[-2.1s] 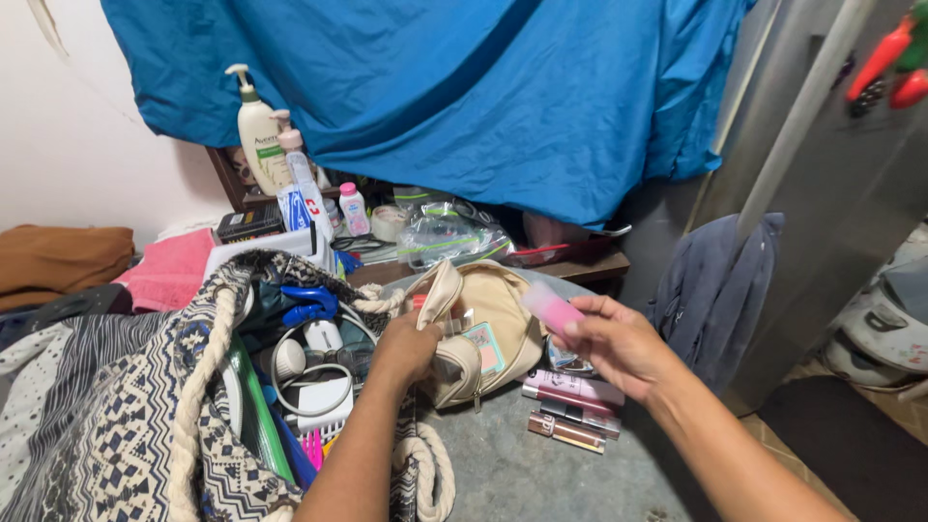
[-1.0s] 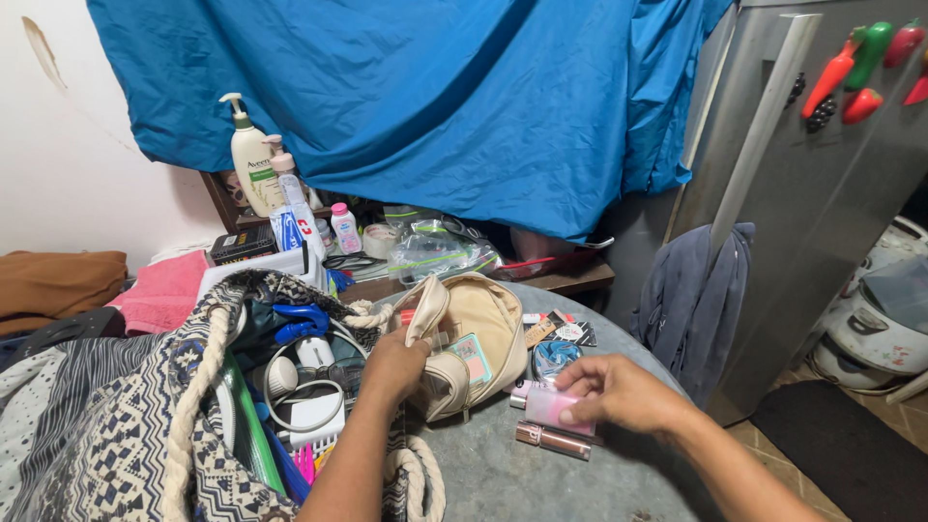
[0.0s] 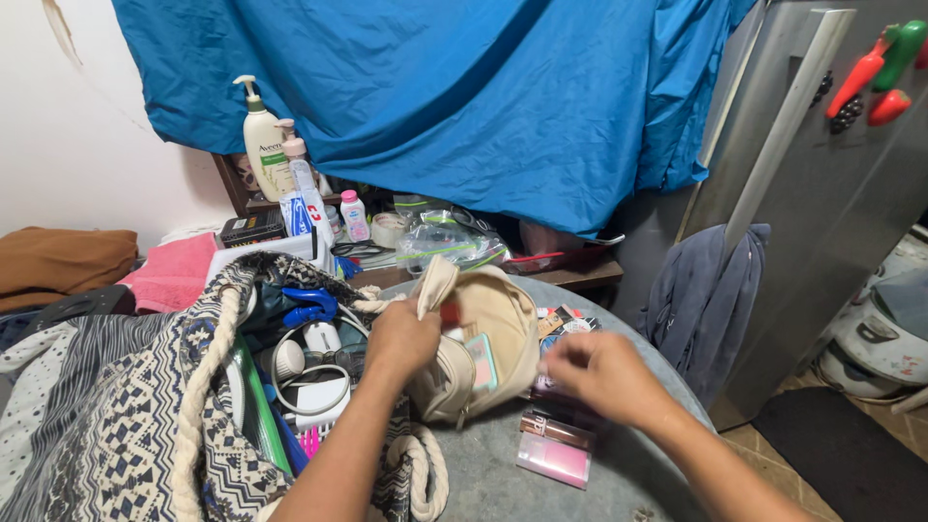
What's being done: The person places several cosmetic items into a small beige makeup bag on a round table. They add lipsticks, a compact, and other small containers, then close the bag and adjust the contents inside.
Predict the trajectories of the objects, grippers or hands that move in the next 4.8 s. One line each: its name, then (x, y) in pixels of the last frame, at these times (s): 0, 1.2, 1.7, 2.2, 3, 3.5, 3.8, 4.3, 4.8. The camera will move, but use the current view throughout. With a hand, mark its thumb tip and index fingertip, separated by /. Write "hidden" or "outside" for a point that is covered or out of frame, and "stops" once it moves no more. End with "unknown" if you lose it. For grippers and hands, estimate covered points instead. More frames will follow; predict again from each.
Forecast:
beige makeup bag: (476, 342) (485, 398) (492, 384) (500, 401) (485, 374) (480, 369) (479, 368) (471, 371) (479, 376)
coral red lip tint tube: (450, 313) (469, 349) (533, 337) (579, 389) (579, 415) (564, 413) (564, 420) stops
mint green makeup palette: (481, 364) (481, 364) (481, 364) (481, 364) (481, 364) (481, 364) (481, 364) (479, 391) (474, 385)
left hand: (432, 314)/(429, 312) (448, 359)/(446, 374) (445, 351)/(443, 361) (487, 369)/(471, 349) (466, 382)/(472, 341) (453, 379)/(459, 335) (456, 382)/(462, 337) (446, 377)/(455, 332) (452, 361)/(457, 336)
right hand: (546, 367)/(547, 366) (470, 366)/(466, 349) (530, 352)/(532, 325) (573, 397)/(568, 384) (578, 436)/(582, 410) (568, 431)/(572, 397) (543, 352)/(545, 337) (495, 387)/(498, 352) (471, 424)/(462, 372)

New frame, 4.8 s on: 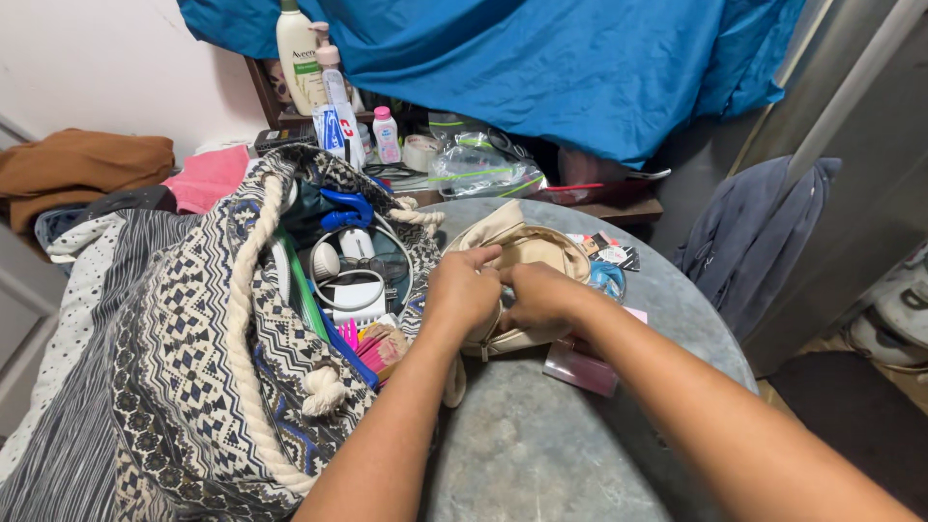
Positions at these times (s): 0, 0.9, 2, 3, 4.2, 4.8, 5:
mint green makeup palette: (508, 296) (540, 277) (641, 294) (622, 271) stops
dark red lip gloss with white cap: hidden hidden hidden hidden (505, 278) (591, 275) (604, 303)
right hand: (502, 332)/(495, 284) (548, 254)/(542, 251) (652, 268)/(650, 271) (537, 258)/(531, 248) (504, 293)/(497, 278) (594, 248)/(577, 256) (594, 281)/(580, 275)

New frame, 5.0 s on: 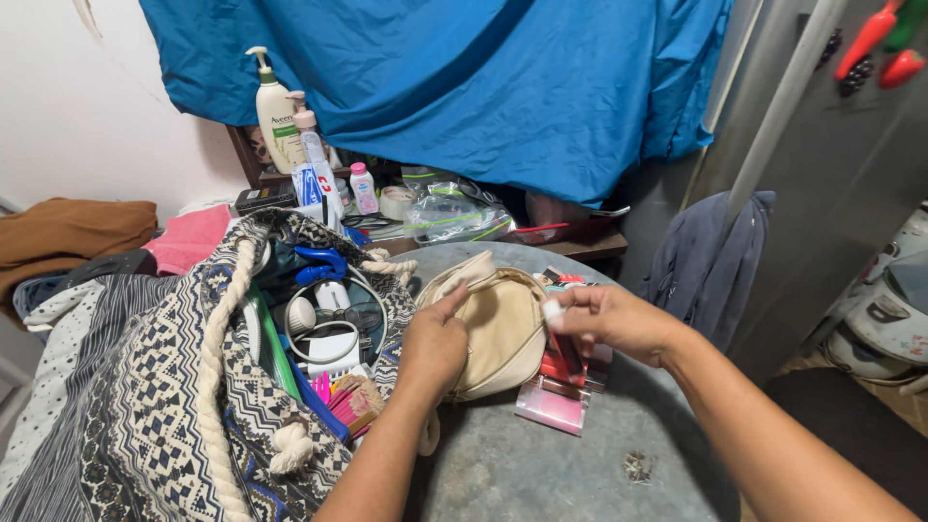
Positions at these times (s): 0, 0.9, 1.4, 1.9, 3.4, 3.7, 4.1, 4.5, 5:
beige makeup bag: (484, 331) (487, 329) (484, 332) (480, 320) (478, 322) (481, 318) (481, 321) (477, 320) (453, 304)
dark red lip gloss with white cap: (564, 341) (555, 392) (563, 387) stops
rose pink lip gloss tube: hidden hidden hidden hidden (499, 292) (584, 294) (580, 329) hidden hidden
left hand: (454, 326)/(466, 286) (450, 322)/(459, 282) (451, 325)/(460, 286) (444, 326)/(455, 288) (437, 317)/(439, 281) (439, 315)/(443, 277) (440, 318)/(447, 277) (435, 315)/(439, 276) (440, 298)/(438, 269)
right hand: (553, 320)/(541, 315) (544, 401)/(551, 376) (524, 331)/(533, 326) (468, 358)/(466, 333) (513, 266)/(516, 281) (579, 266)/(572, 271) (564, 332)/(557, 311) (531, 291)/(532, 291) (484, 296)/(476, 275)

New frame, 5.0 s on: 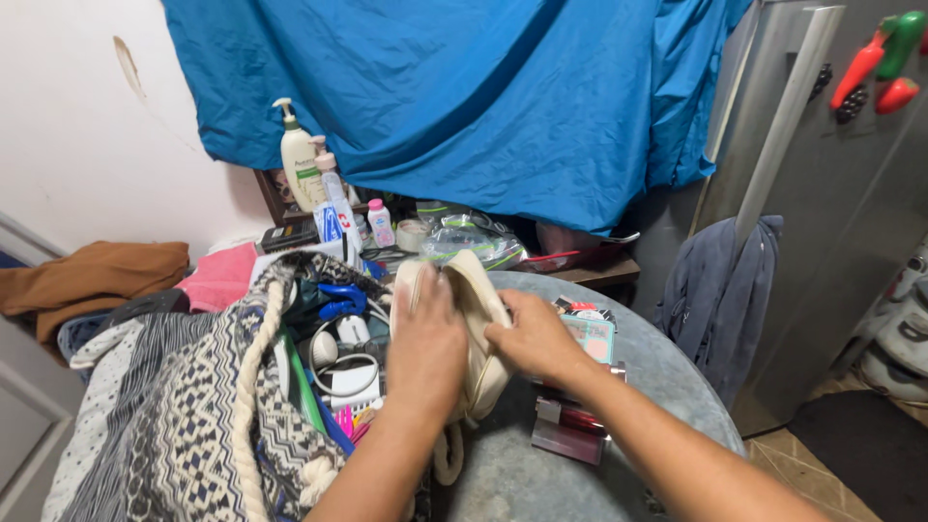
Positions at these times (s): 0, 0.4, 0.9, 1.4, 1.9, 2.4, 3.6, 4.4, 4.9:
beige makeup bag: (461, 336) (461, 322) (488, 261) (656, 211) (614, 228) (571, 245) (563, 285) (530, 286) (517, 270)
left hand: (448, 330)/(446, 303) (500, 378)/(457, 388) (523, 274)/(516, 265) (550, 216)/(572, 211) (519, 241)/(573, 236) (484, 268)/(507, 261) (494, 280)/(523, 296) (485, 260)/(489, 250) (513, 242)/(520, 232)
right hand: (491, 327)/(483, 307) (513, 324)/(506, 304) (573, 251)/(532, 277) (688, 236)/(631, 229) (645, 246)/(609, 242) (613, 264)/(578, 258) (585, 260)/(554, 270) (576, 261)/(565, 245) (572, 256)/(579, 241)

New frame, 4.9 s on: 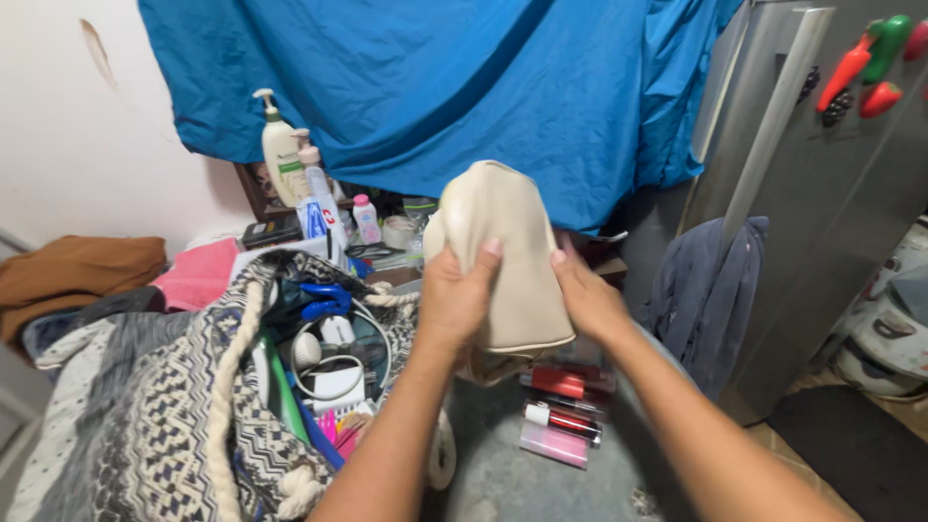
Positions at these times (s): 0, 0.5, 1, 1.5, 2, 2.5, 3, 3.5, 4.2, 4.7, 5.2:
beige makeup bag: (499, 273) (494, 295) (498, 319) (451, 355) (450, 354) (441, 359) (446, 350) (458, 338) (457, 343) (455, 351) (466, 356)
beige concealer tube with black cap: hidden hidden hidden hidden (524, 315) (524, 315) (518, 321) (523, 330) (514, 283) (476, 319) (479, 354)
left hand: (496, 245)/(502, 234) (537, 278)/(539, 303) (447, 303)/(473, 270) (416, 323)/(426, 298) (410, 330)/(421, 301) (394, 340)/(408, 310) (407, 325)/(416, 302) (424, 307)/(431, 286) (432, 312)/(435, 287) (432, 317)/(435, 288) (440, 323)/(445, 292)
right hand: (555, 258)/(562, 242) (541, 259)/(532, 246) (550, 274)/(531, 269) (467, 317)/(500, 279) (483, 348)/(497, 281) (475, 352)/(472, 283) (527, 281)/(538, 272) (515, 318)/(533, 290) (520, 238)/(515, 235) (492, 268)/(483, 266) (480, 332)/(477, 328)

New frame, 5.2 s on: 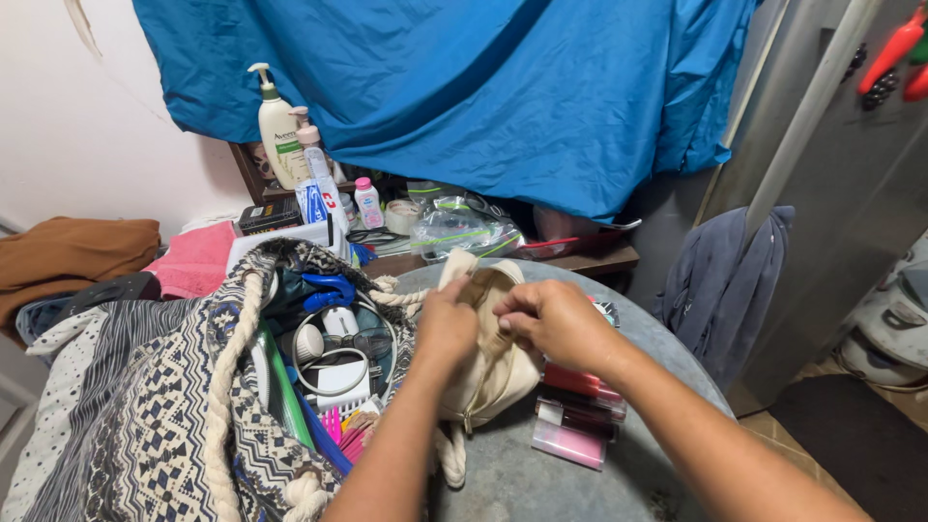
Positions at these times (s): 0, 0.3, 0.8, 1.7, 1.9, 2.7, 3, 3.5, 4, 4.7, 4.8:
beige makeup bag: (486, 345) (497, 336) stops
beige concealer tube with black cap: (502, 345) (511, 352) (510, 378) (517, 371) stops
white tube with red cap: (572, 292) (572, 292) (572, 292) (563, 290) (561, 292) (553, 243) (530, 309) (518, 347) (520, 361) stops
left hand: (459, 311)/(464, 278) (455, 306)/(463, 264) (466, 299)/(475, 262) (480, 297)/(483, 264) (488, 299)/(491, 266) (495, 303)/(500, 272) (492, 302)/(499, 272) (488, 310)/(499, 273) (488, 307)/(498, 273) (493, 308)/(500, 273) (496, 308)/(502, 272)
right hand: (503, 323)/(499, 317) (521, 330)/(516, 328) (513, 363)/(520, 360) (577, 290)/(577, 280) (564, 292)/(563, 283) (566, 242)/(558, 247) (543, 304)/(540, 303) (516, 348)/(511, 345) (515, 323)/(509, 311) (588, 301)/(605, 284) (582, 301)/(603, 280)

